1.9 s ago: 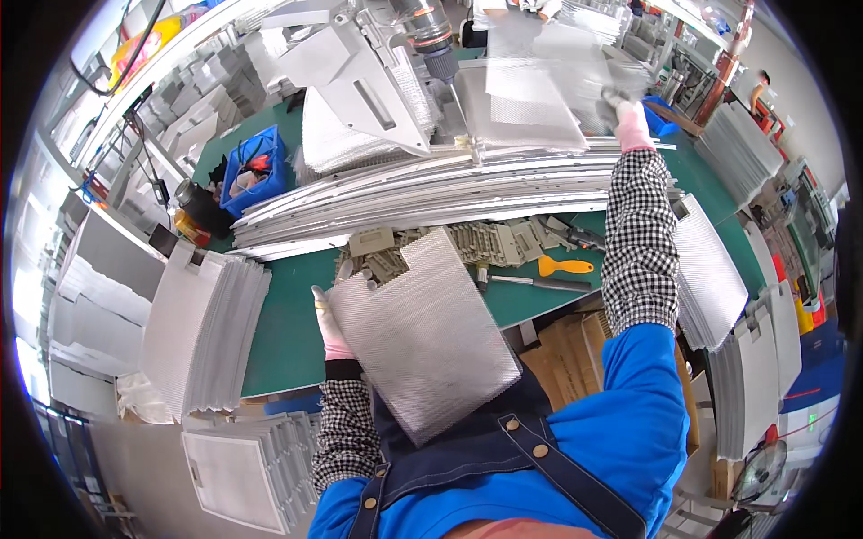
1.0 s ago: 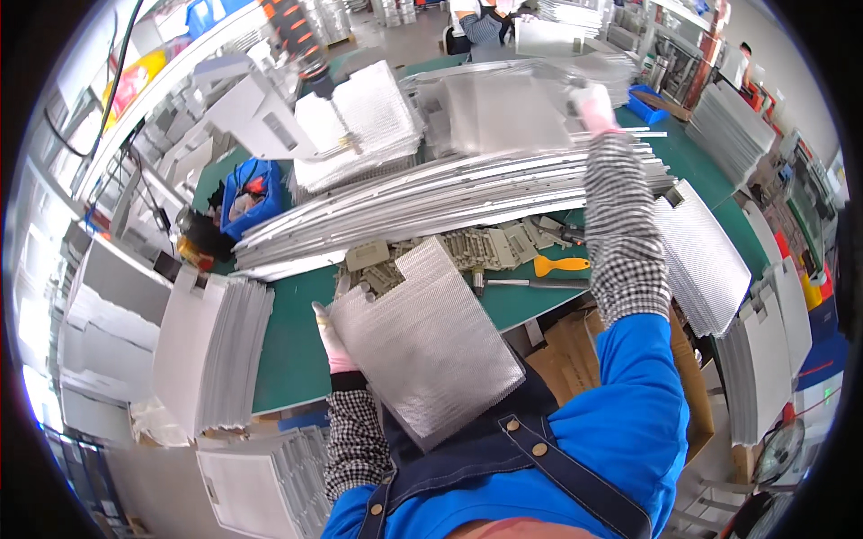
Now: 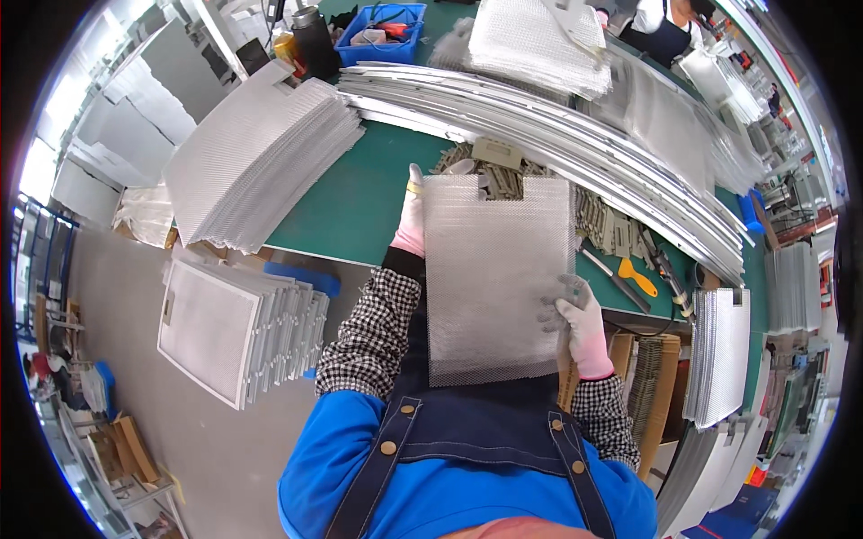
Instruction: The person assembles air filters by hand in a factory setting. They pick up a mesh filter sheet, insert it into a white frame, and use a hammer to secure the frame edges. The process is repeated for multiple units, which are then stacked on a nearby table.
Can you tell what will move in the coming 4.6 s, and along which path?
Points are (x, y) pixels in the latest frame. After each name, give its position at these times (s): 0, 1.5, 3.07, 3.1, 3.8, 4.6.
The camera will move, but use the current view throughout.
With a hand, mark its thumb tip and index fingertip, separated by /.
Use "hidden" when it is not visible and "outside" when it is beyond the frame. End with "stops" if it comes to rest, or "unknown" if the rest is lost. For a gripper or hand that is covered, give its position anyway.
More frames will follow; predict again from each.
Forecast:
notched silver mesh filter panel: (494, 280) (492, 268) (506, 306) (506, 308) (520, 307) (518, 310)
thin translucent mesh sheet: (504, 280) (603, 283) hidden hidden hidden hidden
beige plastic handle plate: hidden hidden hidden hidden (617, 234) (543, 204)
left hand: (409, 165)/(469, 167) (401, 164)/(453, 164) (461, 247)/(484, 198) (471, 269)/(501, 220) (468, 230)/(501, 208) (471, 235)/(507, 210)
right hand: (560, 302)/(562, 274) (676, 290)/(681, 278) (536, 342)/(539, 324) (529, 352)/(533, 335) (636, 248)/(638, 235) (567, 213)/(562, 208)

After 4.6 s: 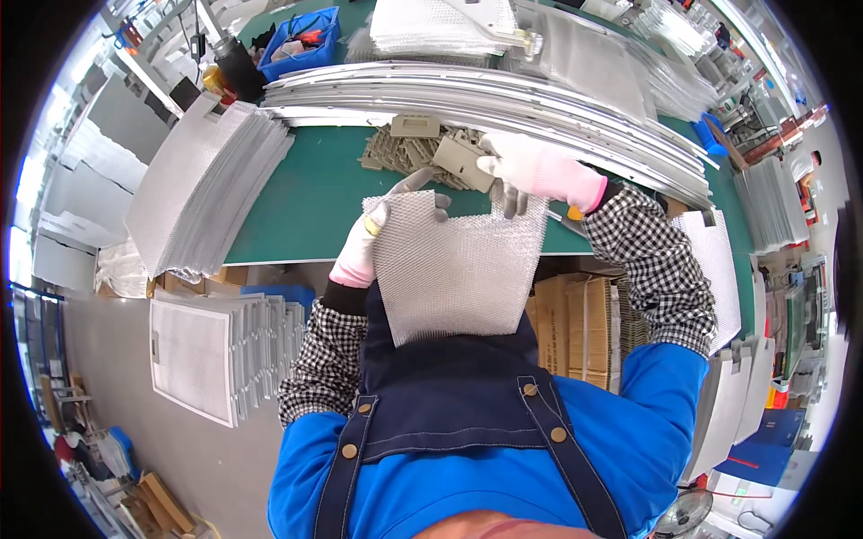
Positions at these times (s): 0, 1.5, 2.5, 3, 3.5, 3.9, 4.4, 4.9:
notched silver mesh filter panel: (456, 269) (460, 267) (454, 260) (447, 250) (456, 256) (461, 261) stops
beige plastic handle plate: (462, 162) (460, 200) (449, 203) (444, 184) (457, 184) (478, 200) (481, 203) (482, 216)
long white aluminum frame strip: hidden hidden hidden (496, 108) (476, 50) (416, 163) (422, 174) (426, 200)
left hand: (383, 205)/(428, 177) (421, 202)/(429, 177) (414, 214)/(407, 193) (379, 176)/(385, 170) (385, 180)/(388, 167) (401, 193)/(403, 185) (406, 199)/(405, 188) (397, 218)/(394, 207)
right hand: (485, 163)/(483, 161) (501, 204)/(482, 182) (463, 195)/(437, 177) (594, 157)/(590, 141) (603, 119)/(604, 102) (453, 175)/(445, 154) (448, 179)/(441, 160) (466, 205)/(459, 186)

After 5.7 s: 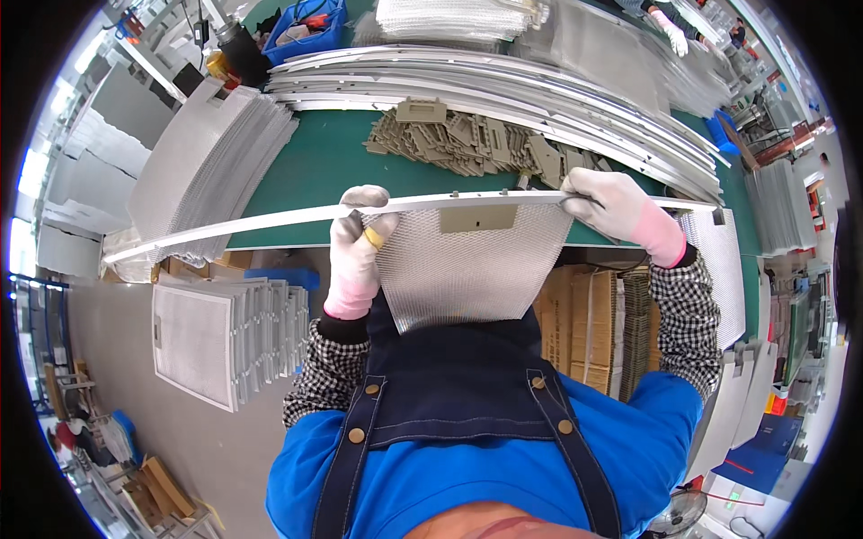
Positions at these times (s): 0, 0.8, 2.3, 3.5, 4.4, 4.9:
notched silver mesh filter panel: (465, 263) (454, 262) (468, 249) (491, 189) (557, 165) (538, 105)
beige plastic handle plate: (477, 217) (434, 222) (452, 204) (555, 97) (642, 89) (476, 199)
long white aluminum frame strip: (452, 201) (442, 198) (454, 180) (507, 46) outside (373, 96)
left hand: (395, 218)/(377, 188) (391, 220)/(369, 214) (410, 206)/(393, 193) (439, 147)/(429, 147) (414, 227)/(413, 189) (418, 201)/(422, 190)
right hand: (565, 208)/(569, 194) (528, 216)/(526, 212) (551, 214)/(537, 198) (578, 214)/(562, 198) (639, 220)/(617, 203) (675, 130)/(662, 100)

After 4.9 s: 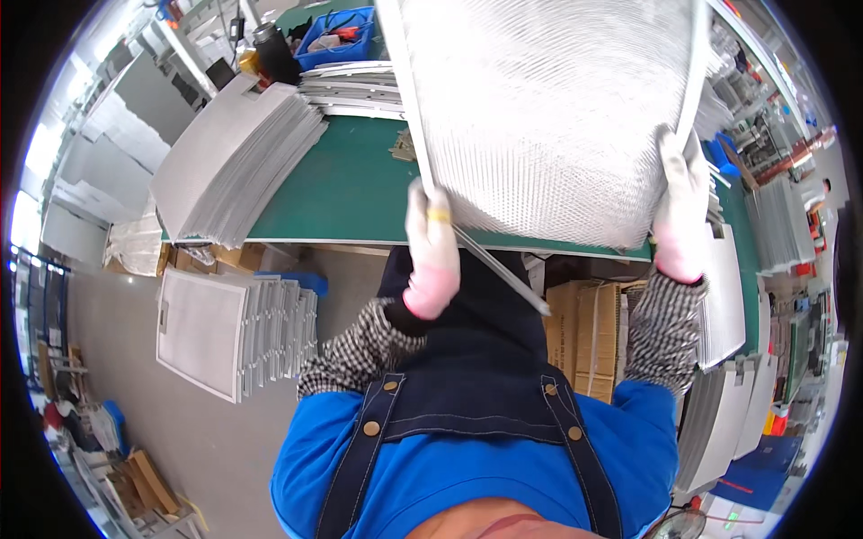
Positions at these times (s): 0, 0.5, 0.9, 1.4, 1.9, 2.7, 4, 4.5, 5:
notched silver mesh filter panel: (553, 115) (439, 290) (431, 281) (454, 288) (399, 290) (509, 257) (491, 258) (494, 254) (503, 259)
beige plastic handle plate: (499, 192) (334, 306) (331, 302) (344, 295) (331, 356) (512, 323) (487, 317) (478, 314) (484, 310)
long white aluminum frame strip: (409, 101) (443, 205) (459, 207) (501, 229) (509, 256) (583, 164) (562, 273) (466, 188) (486, 201)
left hand: (444, 196)/(446, 189) (419, 205)/(427, 179) (424, 222)/(423, 205) (486, 237)/(494, 220) (377, 218)/(370, 213) (411, 202)/(415, 204) (462, 191)/(452, 177) (476, 201)/(446, 150) (471, 212)/(456, 207)
right hand: (668, 134)/(658, 112) (461, 216)/(463, 208) (512, 217)/(511, 211) (533, 232)/(532, 245) (502, 344)/(490, 325) (582, 185)/(574, 180) (484, 204)/(481, 184) (498, 201)/(497, 187) (524, 220)/(504, 195)

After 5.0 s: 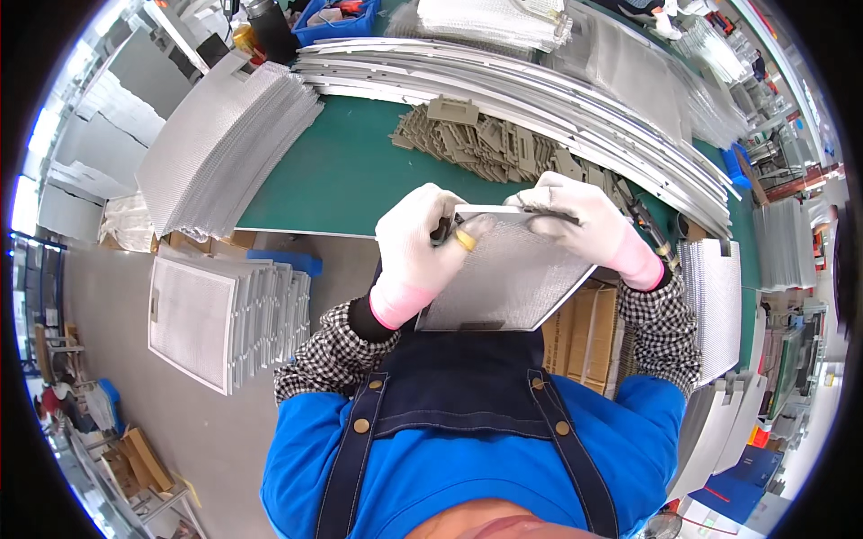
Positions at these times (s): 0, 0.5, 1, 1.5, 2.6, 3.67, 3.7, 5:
notched silver mesh filter panel: (506, 274) (501, 274) (484, 271) (494, 274) (445, 250) (444, 289) (442, 287) (360, 150)
beige plastic handle plate: (481, 326) (484, 328) (476, 333) (483, 332) (439, 356) (464, 366) (464, 368) (284, 147)
long white aluminum frame strip: (492, 209) (476, 213) (451, 211) (453, 205) (471, 140) (460, 159) (460, 157) (356, 106)
yellow plastic scraper: hidden hidden hidden hidden (601, 218) (407, 169) (408, 170) (619, 224)
small hammer with black grip: (586, 225) (586, 225) (586, 225) (586, 225) (586, 225) (586, 225) (586, 225) (561, 167)
left hand: (475, 220)/(459, 214) (450, 230)/(442, 219) (310, 191)/(420, 206) (436, 213)/(432, 213) (357, 121)/(371, 118) (379, 138)/(396, 131) (378, 142)/(391, 132) (505, 159)/(478, 129)
right hand: (532, 232)/(513, 203) (519, 230)/(497, 203) (484, 228)/(480, 197) (479, 234)/(486, 202) (615, 233)/(616, 224) (418, 199)/(412, 169) (426, 206)/(416, 174) (553, 175)/(538, 189)

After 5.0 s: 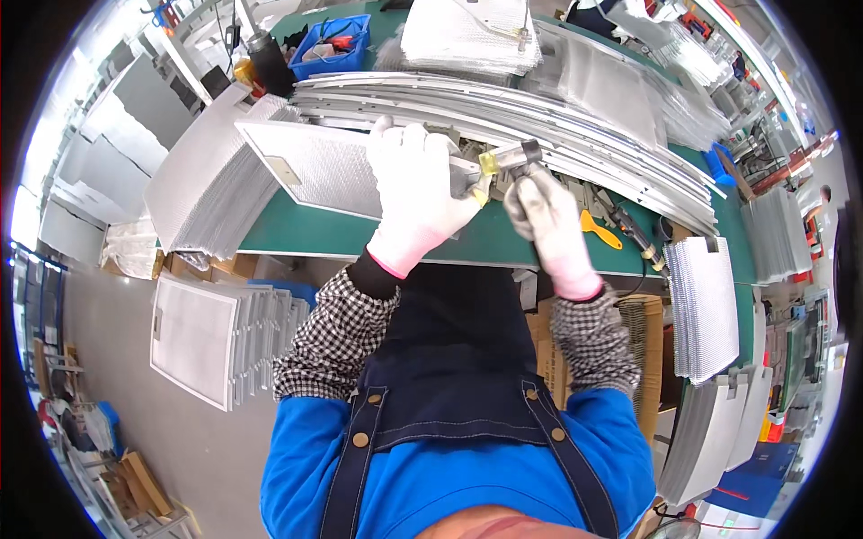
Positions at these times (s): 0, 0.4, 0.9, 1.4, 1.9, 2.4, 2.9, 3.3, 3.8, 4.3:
notched silver mesh filter panel: (348, 172) (345, 175) (345, 174) (342, 176) (334, 177) (354, 164) (368, 149) stops
beige plastic handle plate: (282, 170) (278, 175) (274, 178) (278, 176) (274, 175) (291, 155) (296, 148) stops
long white aluminum frame strip: (344, 133) (338, 129) (342, 132) (339, 146) (331, 145) (353, 128) (368, 97) (370, 100) (366, 107) (360, 108)
small hammer with black grip: (523, 172) (554, 142) (570, 149) (522, 176) (544, 219) (557, 233) stops
orange power rivet drill with gray feeder: (489, 7) (489, 7) (489, 7) (489, 7) (489, 7) outside (521, 3) (495, 15) (579, 77) (585, 68)
left hand: (478, 174)/(450, 148) (482, 171)/(455, 151) (487, 154)/(456, 138) (471, 177)/(448, 157) (473, 180)/(453, 167) (495, 172)/(479, 143) (508, 142)/(496, 116) (504, 155)/(498, 131) (497, 173)/(490, 148) (502, 175)/(496, 149)
right hand: (522, 184)/(511, 199) (523, 157)/(512, 138) (566, 153)/(555, 170) (528, 183)/(511, 198) (535, 206)/(530, 186) outside unknown

